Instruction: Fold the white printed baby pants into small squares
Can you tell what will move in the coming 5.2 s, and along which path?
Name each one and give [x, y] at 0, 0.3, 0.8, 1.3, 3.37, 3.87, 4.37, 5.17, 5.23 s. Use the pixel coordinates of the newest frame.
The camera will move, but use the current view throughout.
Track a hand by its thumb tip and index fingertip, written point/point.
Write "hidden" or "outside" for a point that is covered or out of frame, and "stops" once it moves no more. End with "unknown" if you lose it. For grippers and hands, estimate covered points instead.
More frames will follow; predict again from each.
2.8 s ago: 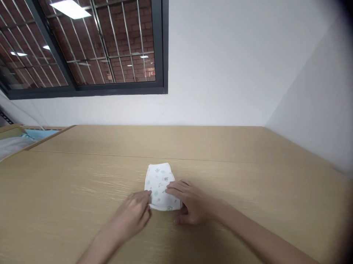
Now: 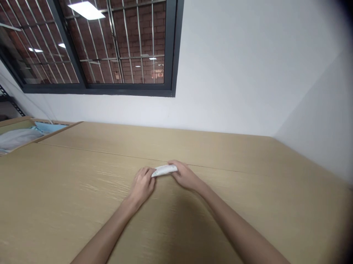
white printed baby pants: [164, 170] [166, 180] [167, 179] [164, 177] hidden hidden hidden hidden hidden
white printed baby pants: hidden hidden hidden hidden hidden hidden [153, 250] [167, 196] [167, 195]
left hand: [153, 176]/[157, 173] [162, 181]/[158, 173] [163, 188]/[164, 181] [174, 205]/[177, 194] unknown
right hand: [172, 170]/[168, 163] [173, 161]/[175, 157] [170, 163]/[167, 157] [163, 183]/[155, 178] unknown

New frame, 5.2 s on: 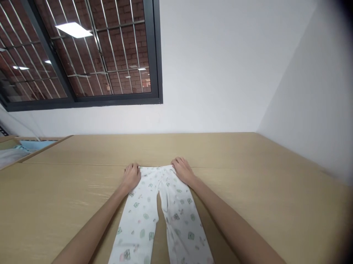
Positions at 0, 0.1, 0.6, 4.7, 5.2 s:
white printed baby pants: [161, 202] [161, 200] [167, 211] [151, 226] [148, 216]
left hand: [138, 168]/[138, 169] [140, 167]/[139, 168] [169, 190]/[168, 191] unknown
right hand: [174, 165]/[171, 167] [174, 164]/[172, 165] [175, 162]/[174, 160] [149, 188]/[144, 179] outside

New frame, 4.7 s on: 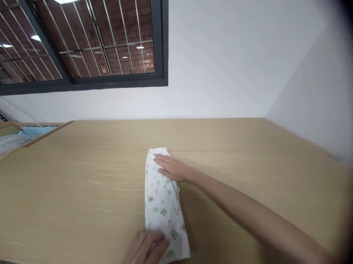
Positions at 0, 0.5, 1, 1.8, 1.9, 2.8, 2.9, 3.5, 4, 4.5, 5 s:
white printed baby pants: [163, 202] [161, 194] [167, 204] [166, 181] [162, 179] [163, 183] [163, 183] [164, 179] [161, 169] [161, 164] [160, 162]
right hand: [159, 170]/[153, 161] [178, 262]/[166, 238] [188, 245]/[180, 244] [164, 159]/[160, 153] [158, 173]/[152, 163] [155, 171]/[148, 160] [155, 171]/[149, 160] [178, 203]/[169, 183] [173, 165]/[173, 169] [172, 157]/[170, 154] [158, 173]/[155, 159]

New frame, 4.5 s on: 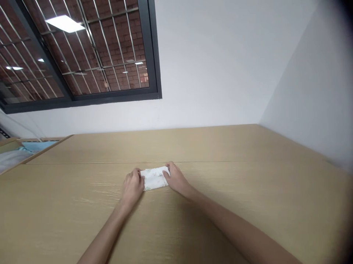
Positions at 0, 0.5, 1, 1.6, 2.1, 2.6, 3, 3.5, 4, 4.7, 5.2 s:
white printed baby pants: [155, 178] [154, 176] [155, 177] [156, 177] [155, 175] [160, 186] [159, 183] [157, 185] [162, 185] stops
left hand: [143, 176]/[142, 172] [160, 191]/[162, 175] [152, 184]/[148, 171] [150, 184]/[153, 177] [148, 185]/[152, 176] [152, 184]/[151, 177] [167, 207]/[172, 197] [171, 215]/[173, 200] [155, 189]/[156, 189] [153, 187]/[150, 193] [154, 185]/[151, 190]
right hand: [166, 171]/[165, 167] [151, 188]/[148, 173] [157, 185]/[158, 170] [159, 189]/[161, 169] [167, 176]/[160, 170] [163, 169]/[166, 163] [159, 174]/[154, 165] [160, 186]/[152, 179] [167, 174]/[163, 164] [168, 174]/[166, 173] [166, 177]/[167, 176]

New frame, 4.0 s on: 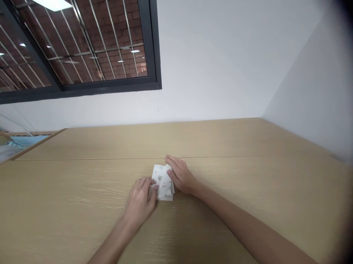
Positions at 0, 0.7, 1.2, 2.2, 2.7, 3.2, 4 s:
white printed baby pants: [163, 183] [162, 183] [162, 183] outside hidden hidden hidden
white printed baby pants: hidden hidden hidden hidden hidden [139, 260] [164, 195]
left hand: [156, 187]/[157, 186] [153, 184]/[151, 190] [155, 182]/[151, 187] unknown
right hand: [169, 171]/[164, 160] [169, 171]/[167, 169] [167, 173]/[168, 172] outside unknown

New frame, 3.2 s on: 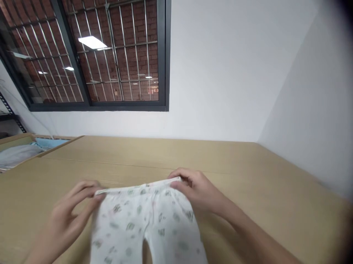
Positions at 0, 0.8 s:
white printed baby pants: [148, 220] [163, 202]
left hand: [101, 198]/[102, 198] [148, 169]/[146, 168]
right hand: [171, 182]/[167, 182] [178, 168]/[175, 168]

